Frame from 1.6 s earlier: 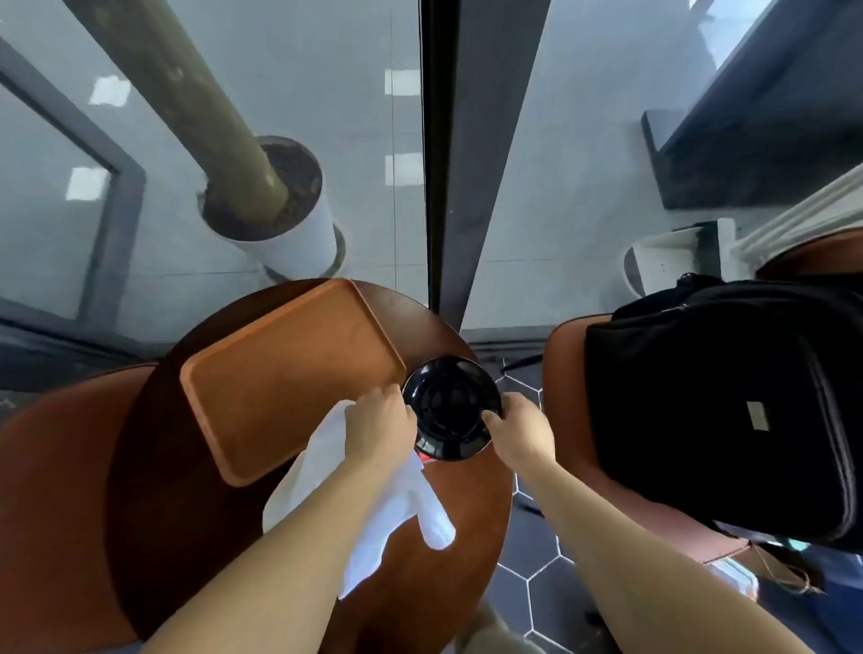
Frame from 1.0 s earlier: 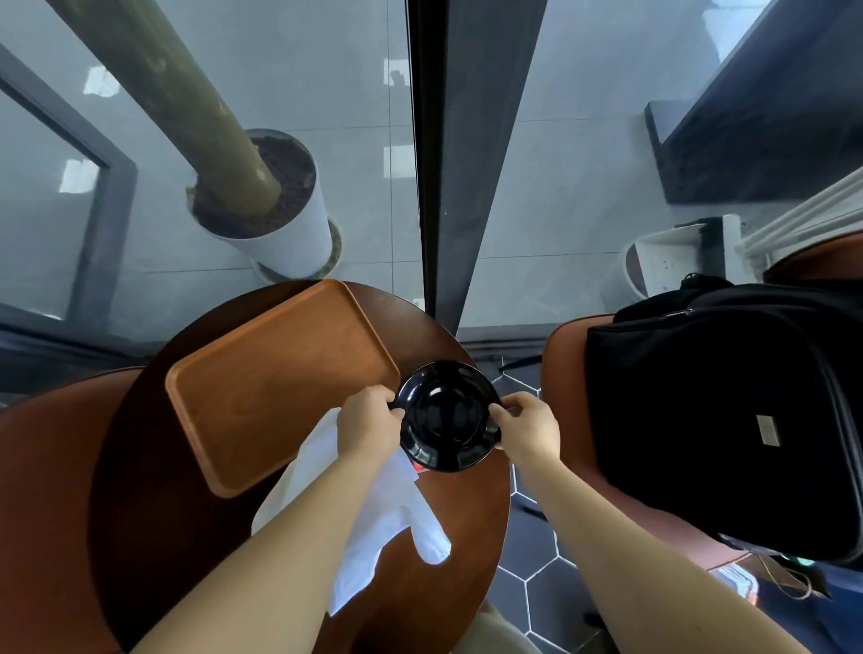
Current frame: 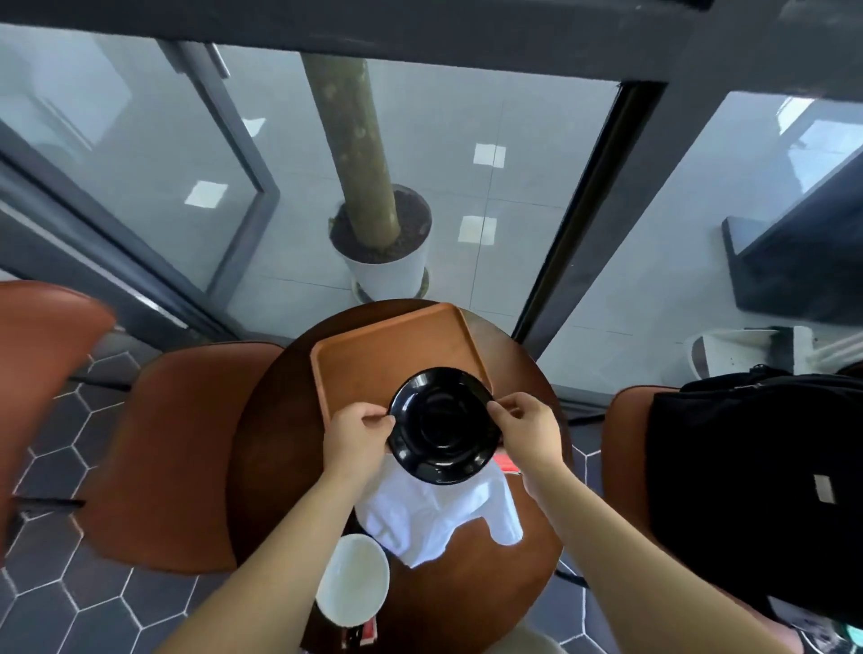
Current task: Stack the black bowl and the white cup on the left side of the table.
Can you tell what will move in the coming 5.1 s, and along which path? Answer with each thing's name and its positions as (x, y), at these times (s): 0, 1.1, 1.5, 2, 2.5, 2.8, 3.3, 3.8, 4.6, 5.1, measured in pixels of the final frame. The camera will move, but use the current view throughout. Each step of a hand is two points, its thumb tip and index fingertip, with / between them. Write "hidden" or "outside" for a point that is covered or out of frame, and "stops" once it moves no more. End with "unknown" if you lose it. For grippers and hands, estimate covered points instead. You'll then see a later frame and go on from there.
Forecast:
black saucer: (442, 425) (274, 456) (276, 438) (279, 432) (281, 430) (281, 431) (273, 437) stops
left hand: (388, 417)/(385, 411) (223, 477)/(224, 472) (224, 449)/(225, 445) (229, 439)/(230, 433) (232, 434)/(233, 429) (232, 435)/(233, 429) (236, 470)/(229, 453) (282, 540)/(276, 513) (298, 531)/(277, 503) (300, 531)/(277, 503)
right hand: (491, 403)/(490, 412) (311, 436)/(307, 433) (313, 419)/(313, 413) (316, 417)/(318, 407) (319, 417)/(318, 402) (318, 417)/(319, 402) (314, 424)/(318, 412) (332, 505)/(332, 497) (341, 632)/(363, 642) (344, 627)/(350, 643)

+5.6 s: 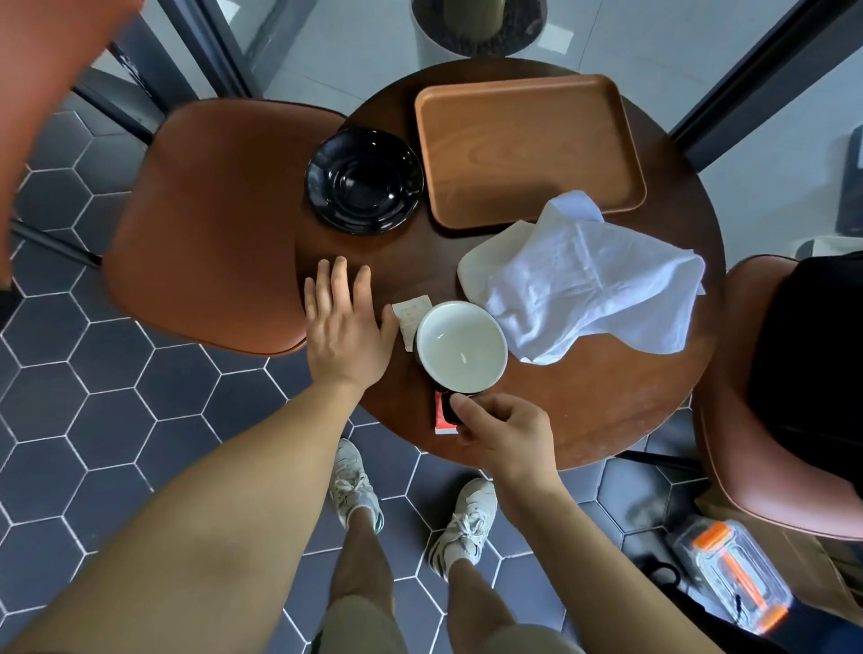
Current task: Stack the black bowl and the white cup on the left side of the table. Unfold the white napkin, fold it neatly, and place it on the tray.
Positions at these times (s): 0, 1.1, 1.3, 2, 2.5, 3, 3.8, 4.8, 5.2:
white cup with black outside: (461, 348) (370, 158) (371, 158) (367, 163) (367, 163) (364, 156) stops
left hand: (385, 308)/(360, 273) (381, 308)/(359, 273) (382, 308)/(360, 272) (380, 307)/(360, 273) (366, 224)/(339, 213) (353, 210)/(347, 216) (341, 209)/(331, 205) (364, 303)/(369, 283) (437, 312)/(438, 283)
right hand: (454, 397)/(455, 417) (365, 196)/(369, 217) (364, 196)/(366, 224) (413, 271)/(427, 250) (409, 280)/(427, 250) (411, 281)/(427, 251) (409, 280)/(426, 252) (420, 267)/(426, 254) (497, 265)/(487, 243)

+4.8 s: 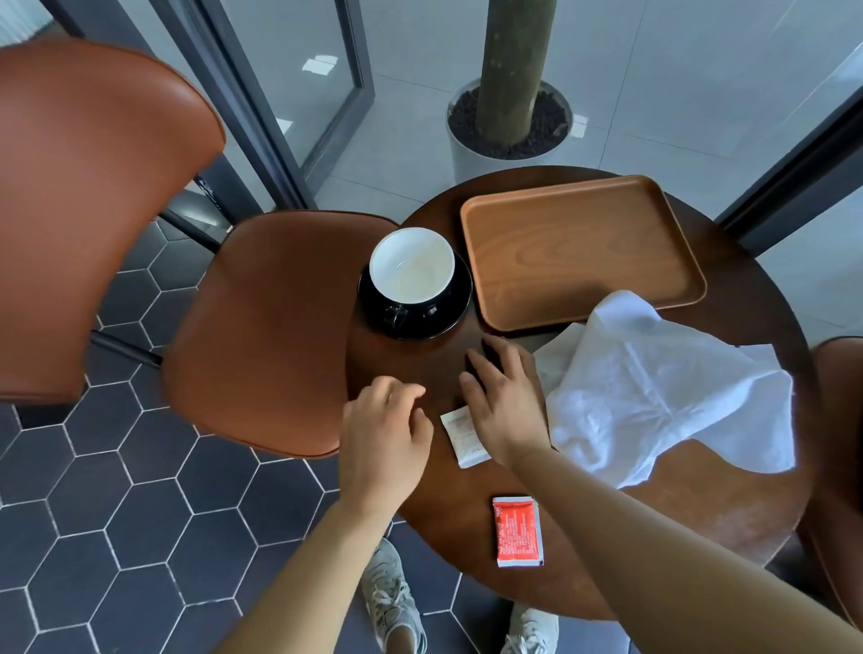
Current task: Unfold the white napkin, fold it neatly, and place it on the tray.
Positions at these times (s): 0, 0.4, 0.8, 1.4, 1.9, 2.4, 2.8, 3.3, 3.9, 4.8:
white cloth napkin: (654, 388) (654, 388) (654, 388) (640, 389) (703, 368) (642, 345) (642, 345) (651, 359) (630, 418) (630, 418)
left hand: (416, 413)/(420, 392) (495, 425)/(494, 394) (523, 371)/(511, 345) (545, 358)/(555, 364) (539, 325)/(547, 318) (516, 373)/(497, 349) (592, 434)/(537, 401) (494, 433)/(491, 390) (524, 419)/(514, 384) (581, 397)/(521, 345)
right hand: (472, 372)/(476, 355) (565, 386)/(552, 362) (812, 407)/(787, 417) (744, 354)/(696, 391) outside (782, 308)/(803, 273) (793, 384)/(807, 382) outside (748, 362)/(737, 324) (710, 350)/(721, 300)

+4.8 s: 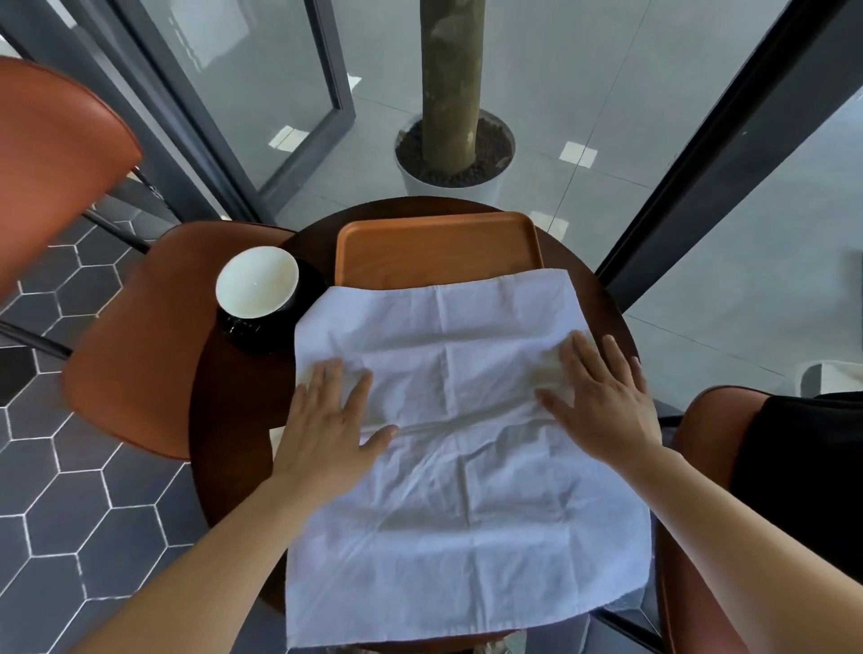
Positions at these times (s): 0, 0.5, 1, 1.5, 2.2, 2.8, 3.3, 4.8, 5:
white cloth napkin: (458, 445) (458, 445) (458, 445) (460, 452) (466, 465) (467, 464) (464, 447) (451, 350) (452, 355)
left hand: (394, 422)/(364, 367) (366, 460)/(343, 410) (331, 560)/(318, 521) (330, 597)/(293, 563) (302, 618)/(297, 605) (284, 637)/(324, 627) (292, 592)/(301, 573) (305, 322)/(297, 300) (302, 372)/(280, 364)
right hand: (542, 387)/(569, 339) (560, 408)/(586, 362) (621, 532)/(628, 504) (623, 560)/(604, 516) (658, 590)/(657, 571) (656, 581)/(644, 553) (668, 515)/(658, 510) (582, 283)/(585, 275) (594, 314)/(608, 307)

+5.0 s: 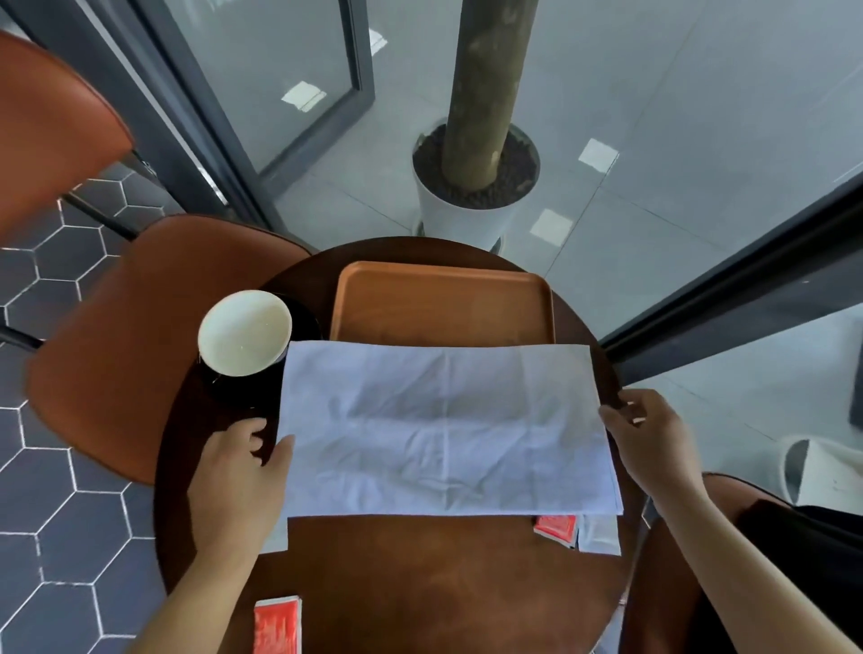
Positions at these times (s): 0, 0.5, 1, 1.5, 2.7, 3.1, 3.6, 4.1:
white cloth napkin: (446, 430) (446, 429) (447, 429) (442, 433) (382, 558) (356, 590) (397, 574) (455, 548)
left hand: (284, 438)/(261, 423) (299, 460)/(290, 467) (297, 466)/(284, 454) (281, 456)/(280, 456) (208, 583)/(207, 591) (222, 601)/(224, 588) (358, 626)/(349, 625) outside
right hand: (602, 406)/(616, 397) (591, 451)/(606, 461) (602, 484)/(617, 476) (616, 479)/(623, 482) (420, 536)/(422, 502) (375, 495)/(367, 490) (383, 465)/(393, 483) (517, 479)/(514, 493)

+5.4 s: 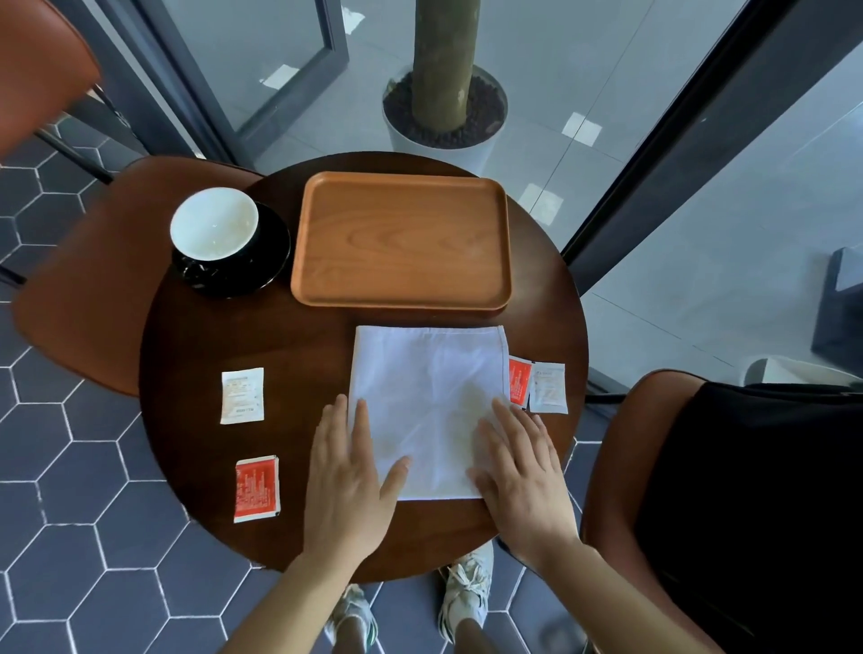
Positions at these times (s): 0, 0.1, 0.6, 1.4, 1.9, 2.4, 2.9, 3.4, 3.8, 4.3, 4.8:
white cloth napkin: (430, 410) (430, 410) (431, 417) (418, 400) (407, 413) (403, 402) (398, 398) (387, 385) stops
left hand: (404, 454)/(356, 405) (378, 464)/(343, 419) (359, 463)/(355, 471) (338, 476)/(351, 435) (338, 466)/(345, 457) (332, 404)/(337, 398) (326, 385)/(326, 400) (367, 403)/(358, 364) (389, 411)/(359, 363) (389, 411)/(360, 361) (348, 428)/(309, 395)
right hand: (478, 464)/(486, 424) (492, 467)/(503, 436) (489, 491)/(507, 457) (513, 449)/(510, 438) (511, 431)/(504, 418) (491, 370)/(490, 360) (465, 348)/(470, 349) (465, 351)/(466, 329) (414, 404)/(429, 352) (421, 410)/(451, 349) (397, 413)/(406, 358)

